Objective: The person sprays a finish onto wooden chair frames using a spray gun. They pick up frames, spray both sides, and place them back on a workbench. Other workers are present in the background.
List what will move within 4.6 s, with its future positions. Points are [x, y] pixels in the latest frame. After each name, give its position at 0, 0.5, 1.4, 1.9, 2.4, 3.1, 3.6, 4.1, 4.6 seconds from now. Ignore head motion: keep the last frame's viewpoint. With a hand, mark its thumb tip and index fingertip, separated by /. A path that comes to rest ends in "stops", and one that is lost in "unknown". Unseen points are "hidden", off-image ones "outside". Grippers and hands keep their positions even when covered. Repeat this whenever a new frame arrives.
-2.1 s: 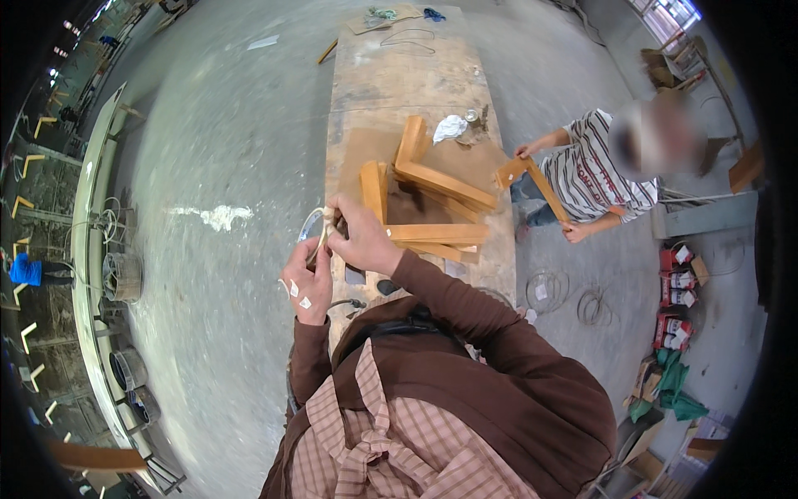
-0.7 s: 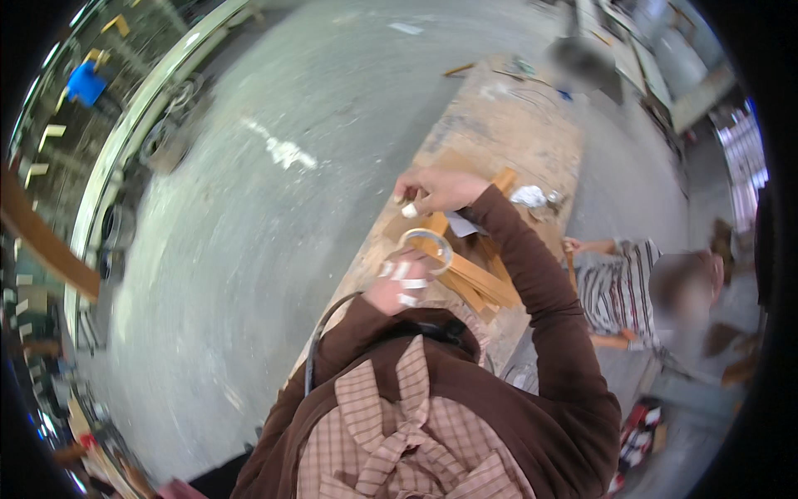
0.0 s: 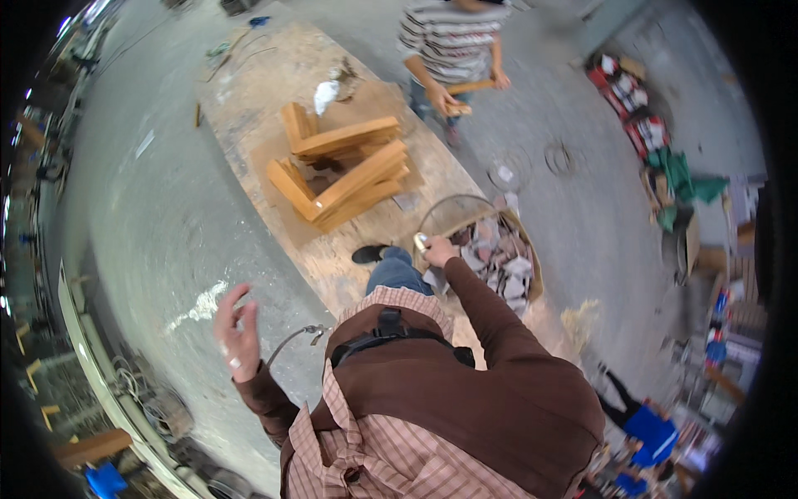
roll of white tape: [421, 242] [496, 276] hidden hidden hidden hidden hidden hidden hidden
metal spray gun with long nozzle and hose: [314, 332] [314, 332] [228, 336] [183, 335] [164, 265] [99, 227] hidden [47, 298] [10, 248]
left hand: [248, 306]/[240, 289] [146, 425]/[139, 415] [366, 402]/[372, 391] [160, 365]/[182, 338] [197, 314]/[196, 302] [52, 360]/[46, 374] [61, 375]/[51, 368] [54, 372]/[51, 371] [38, 356]/[35, 321]
right hand: [422, 254]/[423, 247] [436, 263]/[441, 261] [236, 382]/[242, 388] [289, 449]/[288, 453] [181, 253]/[176, 247] [125, 239]/[122, 235] [19, 302]/[28, 298] [57, 280]/[61, 277] [23, 237]/[35, 232]

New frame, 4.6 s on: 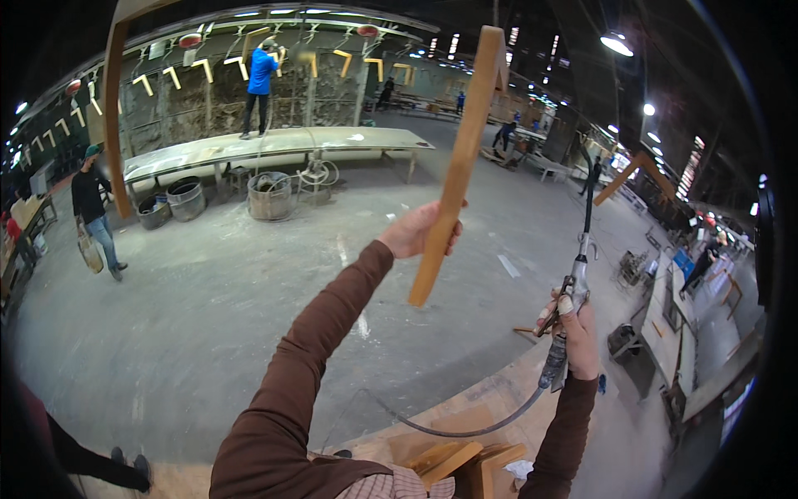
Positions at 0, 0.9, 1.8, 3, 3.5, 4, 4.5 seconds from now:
metal spray gun with long nozzle and hose: [575, 287] [573, 288] [511, 400] [486, 339] [369, 183] [322, 253] [303, 334]
L-shaped wooden chair frame: [464, 156] [547, 163] [523, 160] stops
L-shaped wooden chair frame: [112, 112] [112, 112] [112, 112] [238, 88] [218, 95] [218, 96] [200, 93]
left hand: [435, 201]/[463, 208] [532, 236]/[522, 223] [239, 135]/[195, 117] [227, 157]/[216, 150] [203, 165]/[194, 159] [207, 155]/[192, 151] [159, 171]/[177, 152]
right hand: [566, 298]/[554, 296] [562, 301]/[558, 304] [500, 405]/[495, 401] [466, 335]/[464, 330] [340, 221]/[348, 211] [309, 305]/[317, 295] [295, 362]/[297, 352]

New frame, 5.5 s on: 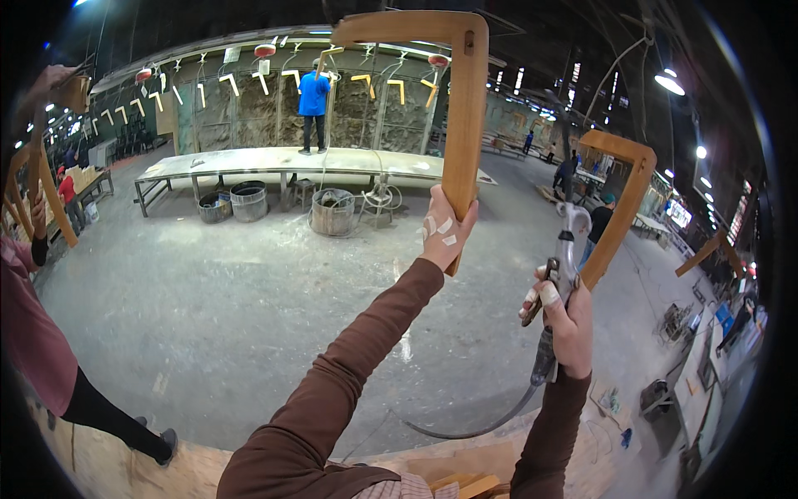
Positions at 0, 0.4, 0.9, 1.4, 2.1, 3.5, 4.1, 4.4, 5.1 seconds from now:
metal spray gun with long nozzle and hose: [565, 262] [533, 217] [502, 315] [432, 395] [413, 414] [268, 331] [305, 346] [314, 346] [381, 388]
L-shaped wooden chair frame: [465, 131] [455, 128] [453, 145] [481, 155] [510, 124] hidden [382, 3] stops
left hand: [472, 206]/[449, 193] [460, 216]/[437, 194] [446, 206]/[431, 190] [453, 165]/[444, 156] [440, 167]/[462, 168] [110, 257]/[107, 256] [61, 164]/[54, 155] [79, 123]/[69, 107] [129, 113]/[107, 93]
right hand: [547, 283]/[540, 277] [515, 229]/[517, 235] [488, 328]/[487, 329] [422, 411]/[421, 413] [408, 431]/[404, 432] [263, 347]/[266, 352] [294, 359]/[299, 362] [302, 366]/[307, 366] [362, 398]/[365, 394]

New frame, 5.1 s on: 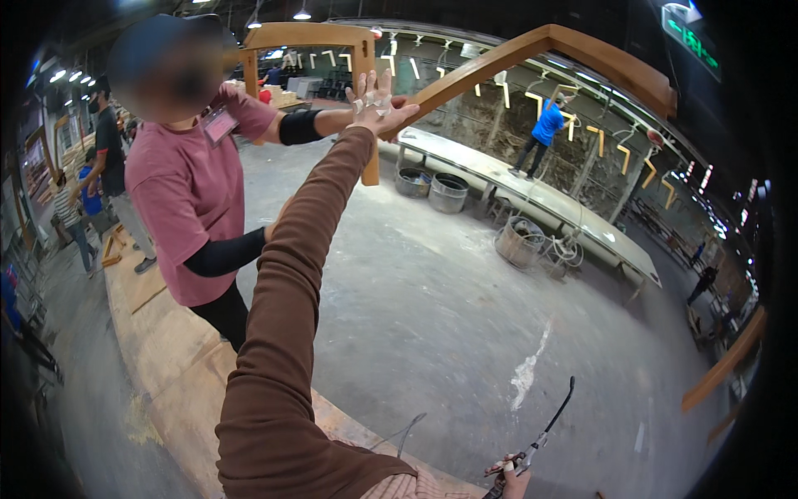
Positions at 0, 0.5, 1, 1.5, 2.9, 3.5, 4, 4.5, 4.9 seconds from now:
metal spray gun with long nozzle and hose: [524, 459] [513, 455] [575, 429] [658, 295] [704, 365] [721, 320] [719, 312] [574, 451] [524, 459]
L-shaped wooden chair frame: [474, 72] [474, 72] [619, 194] [579, 174] [664, 258] [676, 268] [682, 262] [672, 248] [675, 263]
left hand: [419, 112]/[388, 72] [576, 220]/[567, 205] [599, 277]/[595, 251] [553, 252]/[548, 234] [604, 320]/[624, 285] [641, 355]/[657, 310] [643, 357]/[661, 318] [626, 327]/[632, 287] [630, 338]/[631, 310]
right hand: [508, 460]/[508, 456] [495, 459]/[498, 455] [556, 433]/[558, 429] [646, 289]/[645, 303] [689, 372]/[690, 378] [704, 329]/[704, 341] [705, 320]/[709, 331] [558, 456]/[561, 458] [510, 464]/[512, 464]

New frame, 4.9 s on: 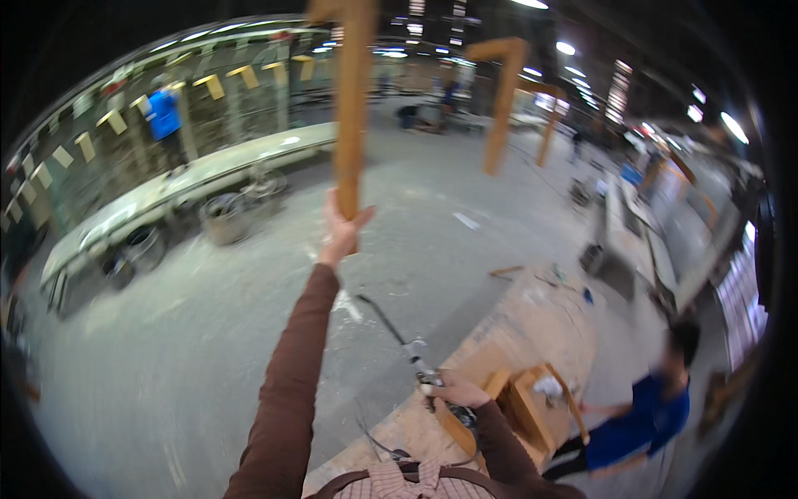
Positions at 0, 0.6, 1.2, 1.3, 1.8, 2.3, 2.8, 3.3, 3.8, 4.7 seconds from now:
metal spray gun with long nozzle and hose: [423, 371] [404, 382] [404, 395] [406, 398] [406, 415] [397, 419] [391, 420] [391, 416] [392, 414] [401, 410]
L-shaped wooden chair frame: [350, 112] [600, 222] [476, 162] [467, 172] [510, 102] stops
left hand: [373, 210]/[348, 189] [358, 240]/[351, 208] [331, 178]/[322, 173] [325, 183]/[314, 180] [320, 251]/[311, 238] [316, 384]/[311, 380] [288, 459]/[292, 464] [310, 442]/[306, 444] [270, 415]/[266, 412] [100, 263]/[88, 263]
right hand: [421, 388]/[423, 382] [401, 404]/[406, 408] [407, 418]/[411, 420] [406, 420]/[411, 422] [411, 434]/[415, 436] [415, 440]/[415, 437] [407, 439]/[408, 434] [407, 436]/[407, 431] [405, 433]/[406, 431] [406, 425]/[399, 419]

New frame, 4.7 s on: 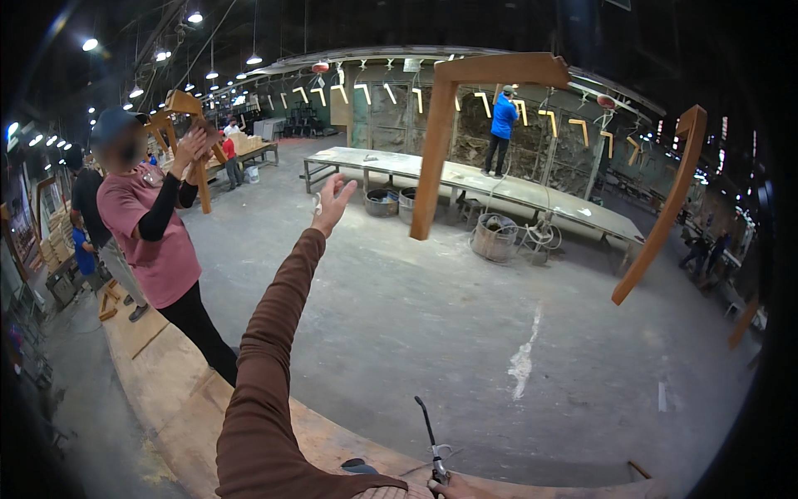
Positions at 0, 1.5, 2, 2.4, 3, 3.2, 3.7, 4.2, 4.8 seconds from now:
metal spray gun with long nozzle and hose: [440, 472] [509, 218] [485, 363] [529, 366] [553, 251] [545, 252] [514, 381] [439, 445] [442, 444]
L-shaped wooden chair frame: [435, 150] [382, 153] [411, 164] [451, 185] [506, 177] [508, 176] [504, 193] [498, 192] [462, 225]
left hand: [354, 182]/[345, 176] [397, 217]/[378, 198] [424, 226]/[408, 210] [417, 238]/[472, 258] [502, 266]/[476, 246] [500, 266]/[478, 245] [499, 265]/[487, 248] [487, 229]/[490, 220] [412, 226]/[450, 235]
right hand: [427, 483]/[431, 475] [494, 239]/[498, 242] [469, 379]/[477, 382] [508, 376]/[508, 376] [528, 258]/[533, 270] [524, 259]/[529, 275] [496, 394]/[499, 400] [429, 453]/[431, 457] [427, 457]/[430, 460]

